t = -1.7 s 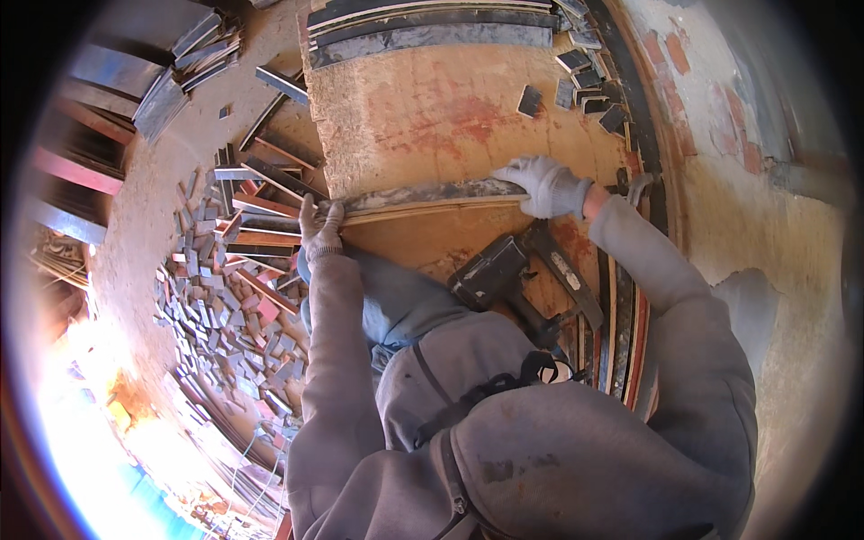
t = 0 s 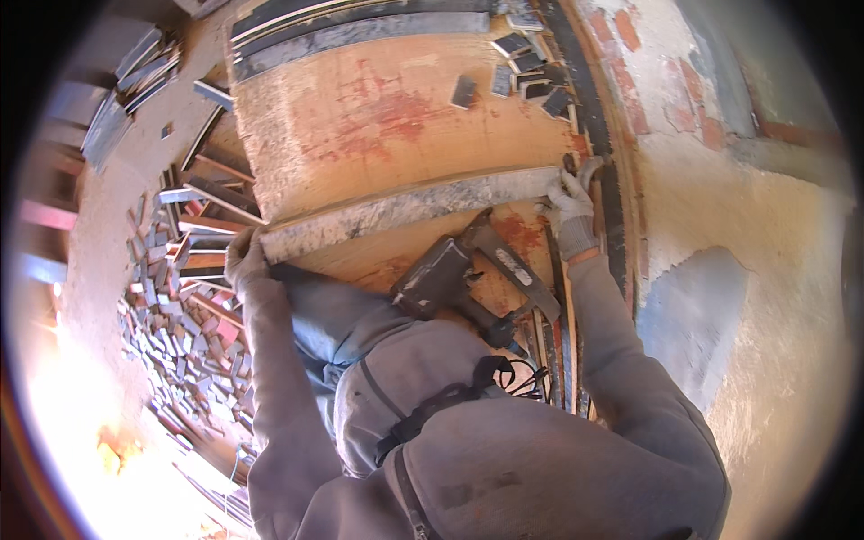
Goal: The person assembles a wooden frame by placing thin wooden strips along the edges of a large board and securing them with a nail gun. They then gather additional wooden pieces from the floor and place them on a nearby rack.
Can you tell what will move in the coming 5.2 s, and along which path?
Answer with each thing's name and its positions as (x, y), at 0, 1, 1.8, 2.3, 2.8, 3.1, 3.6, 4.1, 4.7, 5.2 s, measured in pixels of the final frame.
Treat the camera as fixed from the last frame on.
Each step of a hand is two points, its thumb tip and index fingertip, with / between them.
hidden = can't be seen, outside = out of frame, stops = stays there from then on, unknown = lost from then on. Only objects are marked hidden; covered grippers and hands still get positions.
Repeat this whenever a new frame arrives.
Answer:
bundle of grey and black plywood strips: (412, 208) (401, 203) (403, 212) (400, 211) (399, 211) (400, 211) (398, 212) (392, 216) (393, 219) (402, 212)
left hand: (259, 229)/(253, 226) (261, 236)/(261, 232) (260, 249)/(252, 246) (257, 254)/(250, 251) (256, 255)/(249, 252) (255, 256)/(248, 254) (258, 258)/(250, 255) (265, 258)/(255, 254) (266, 259)/(254, 256) (393, 210)/(383, 195)
right hand: (553, 186)/(552, 168) (534, 176)/(536, 160) (525, 183)/(527, 175) (527, 183)/(530, 172) (527, 178)/(528, 169) (526, 176)/(528, 165) (527, 176)/(528, 169) (533, 176)/(533, 169) (533, 175)/(535, 168) (524, 174)/(527, 173)

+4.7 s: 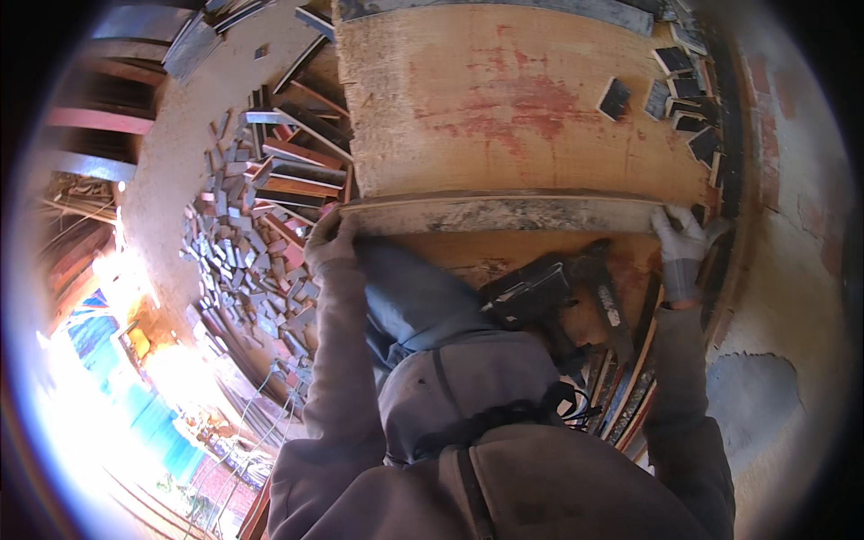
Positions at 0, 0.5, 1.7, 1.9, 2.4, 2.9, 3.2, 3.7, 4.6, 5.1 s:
pneumatic nail gun: (543, 293) (543, 293) (549, 292) (546, 294) (717, 300) (715, 276) (715, 275) (696, 268) (646, 258) (679, 282)
bundle of grey and black plywood strips: (502, 213) (515, 211) (526, 209) (525, 208) (525, 208) (521, 209) (516, 205) (515, 209) (503, 213) (507, 209)
left hand: (352, 216)/(339, 208) (506, 209)/(500, 189) (534, 201)/(532, 194) (534, 201)/(530, 194) (537, 201)/(533, 194) (539, 203)/(535, 198) (541, 201)/(535, 197) (541, 200)/(535, 196) (540, 200)/(534, 190) (427, 195)/(394, 183)
right hand: (657, 211)/(661, 203) (650, 208)/(653, 208) (537, 333)/(587, 294) (526, 329)/(584, 293) (678, 342)/(677, 356) (687, 317)/(684, 329) (685, 317)/(683, 330) (667, 316)/(669, 334) (622, 314)/(618, 324) (646, 324)/(651, 346)

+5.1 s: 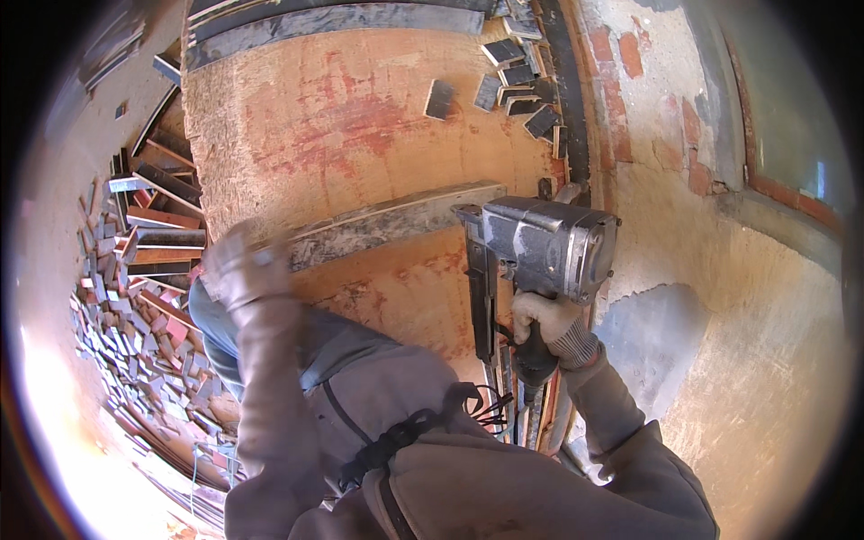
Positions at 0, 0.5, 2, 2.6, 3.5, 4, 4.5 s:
pneumatic nail gun: (533, 254) (532, 275) (442, 286) (405, 311) (346, 320) (457, 307) (417, 294)
bundle of grey and black plywood strips: (354, 232) (354, 232) (414, 215) (431, 198) (443, 188) (390, 175) (132, 142)
left hand: (277, 238)/(245, 233) (199, 262)/(205, 269) (289, 247)/(293, 253) (300, 248)/(310, 249) (310, 244)/(319, 246) (222, 277)/(232, 266) (263, 246)/(255, 229)
right hand: (516, 301)/(528, 319) (510, 315)/(509, 332) (448, 333)/(454, 346) (423, 341)/(427, 354) (388, 345)/(397, 357) (455, 324)/(469, 299) (423, 313)/(444, 280)

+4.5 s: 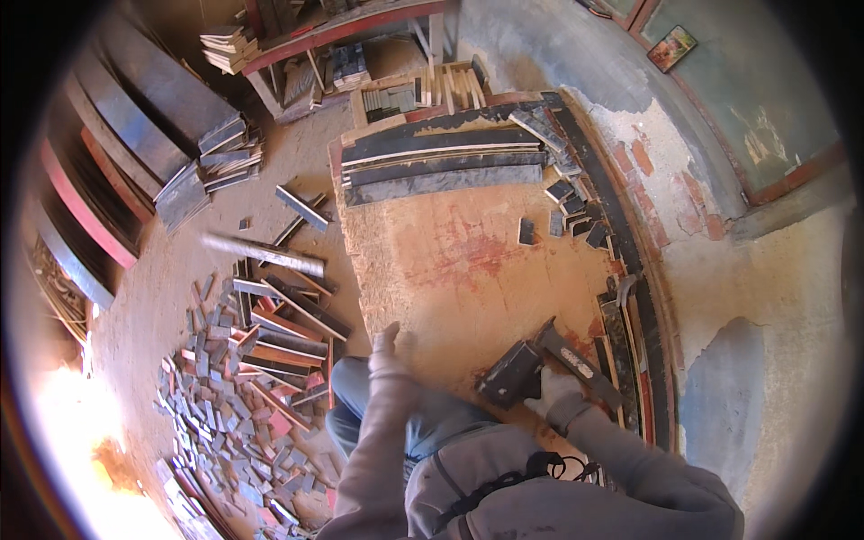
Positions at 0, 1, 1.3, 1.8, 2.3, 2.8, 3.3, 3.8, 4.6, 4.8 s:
dark plywood strip with pale edge: (443, 159) (387, 196) (474, 304) (470, 314) (465, 309) (464, 301) (463, 307) (463, 314) (464, 321) (461, 322)
mottled grey plywood strip: (443, 181) (443, 181) (443, 181) (437, 194) (505, 235) (482, 310) (474, 315) (469, 321) stops
left hand: (406, 342)/(396, 331) (449, 348)/(430, 316) (388, 333)/(352, 313) (367, 337)/(346, 329) (360, 336)/(345, 343) (343, 340)/(344, 341) (340, 342)/(340, 343) (346, 350)/(342, 348) (345, 359)/(338, 356) (344, 357)/(332, 356)
right hand: (530, 397)/(545, 371) (463, 209)/(468, 198) (483, 297)/(484, 288) (524, 196)/(524, 188) (598, 258)/(597, 235) (605, 270)/(597, 267) (569, 276)/(565, 271) (561, 283)/(561, 280) (564, 293)/(565, 289) (564, 294)/(566, 290)

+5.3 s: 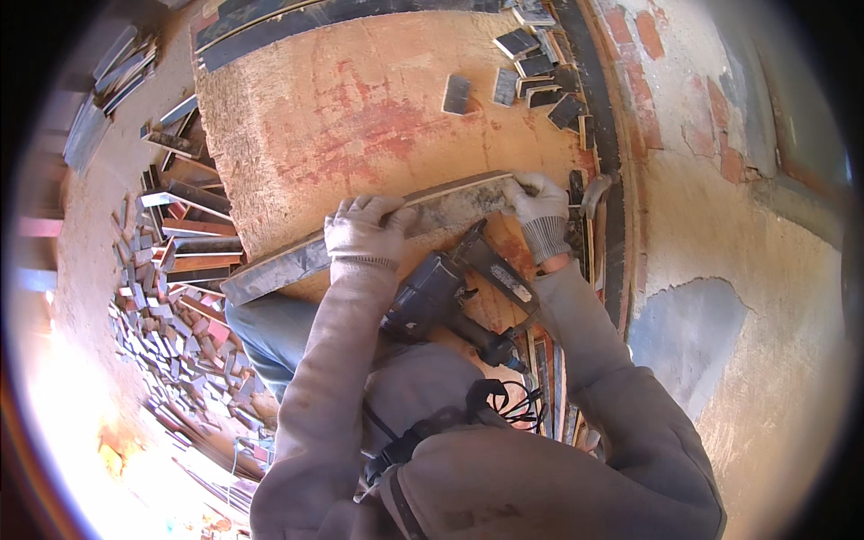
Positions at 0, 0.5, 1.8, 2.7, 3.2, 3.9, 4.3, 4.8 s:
pneumatic nail gun: (439, 294) (438, 292) (588, 229) (519, 237) (529, 250) (543, 283) (521, 277) (514, 273)
dark plywood strip with pale edge: (371, 213) (371, 219) (366, 222) (367, 219) (391, 200) (404, 200) (430, 198) (431, 202)
mottled grey plywood strip: (375, 231) (373, 235) (370, 238) (367, 237) (396, 212) (411, 222) (435, 220) (436, 222)
left hand: (405, 215)/(397, 205) (407, 210)/(398, 207) (406, 209)/(398, 207) (412, 208)/(402, 203) (235, 258)/(225, 281) (272, 254)/(278, 254) (310, 248)/(311, 248) (319, 251)/(322, 251)
right hand: (506, 182)/(507, 179) (442, 326)/(477, 286) (577, 277)/(587, 291) (522, 291)/(523, 303) (520, 286)/(524, 302) (525, 324)/(532, 337) (511, 319)/(518, 335) (506, 313)/(512, 328)

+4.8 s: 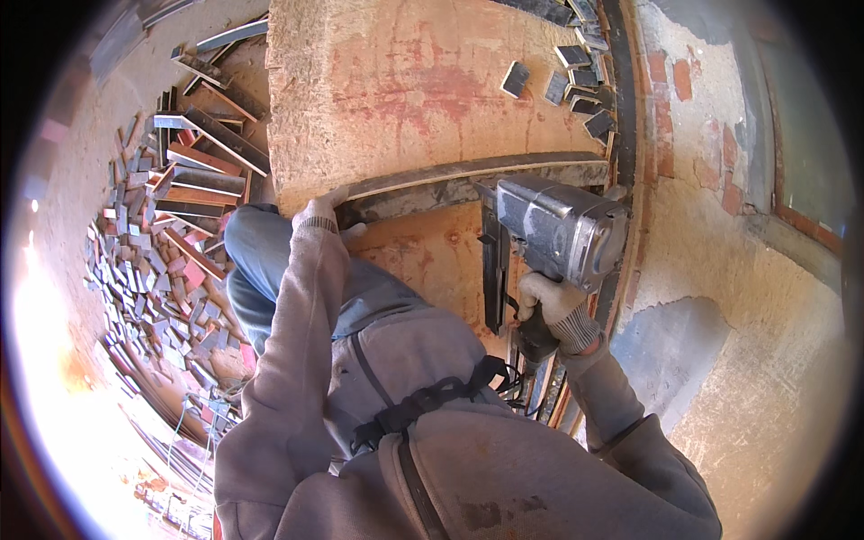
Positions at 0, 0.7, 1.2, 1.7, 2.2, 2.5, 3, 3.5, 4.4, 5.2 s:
pneumatic nail gun: (548, 236) (534, 247) (500, 247) (478, 257) (466, 260) (474, 260) (493, 270) (446, 261) stops
dark plywood strip with pale edge: (466, 170) (472, 166) (475, 170) (482, 170) (486, 169) (487, 170) (340, 130) (177, 101) (177, 74) (177, 74)
mottled grey plywood strip: (466, 190) (473, 184) (478, 183) (484, 181) (489, 180) (491, 180) (352, 146) (178, 106) (178, 80) (178, 80)
black plywood strip with yellow print: hidden hidden hidden hidden hidden hidden outside outside (353, 38) (366, 40)
black plywood strip: outside outside outside outside outside outside outside outside (371, 47) (412, 78)
thin pale-edged plywood strips: hidden hidden hidden hidden hidden hidden hidden outside (391, 53) (422, 157)
left hand: (344, 191)/(346, 193) (374, 214)/(365, 196) (386, 234)/(376, 201) (391, 244)/(387, 215) (404, 243)/(391, 216) (402, 244)/(390, 219) (208, 261)/(214, 243) (365, 192)/(329, 152) (383, 208)/(343, 159) (287, 177)/(240, 165)
right hand: (526, 281)/(529, 295) (516, 294)/(518, 310) (489, 297)/(488, 305) (475, 305)/(476, 301) (469, 305)/(467, 295) (471, 304)/(472, 303) (481, 300)/(516, 259) (475, 213)/(492, 202) (428, 60)/(410, 16) (454, 137)/(450, 126)

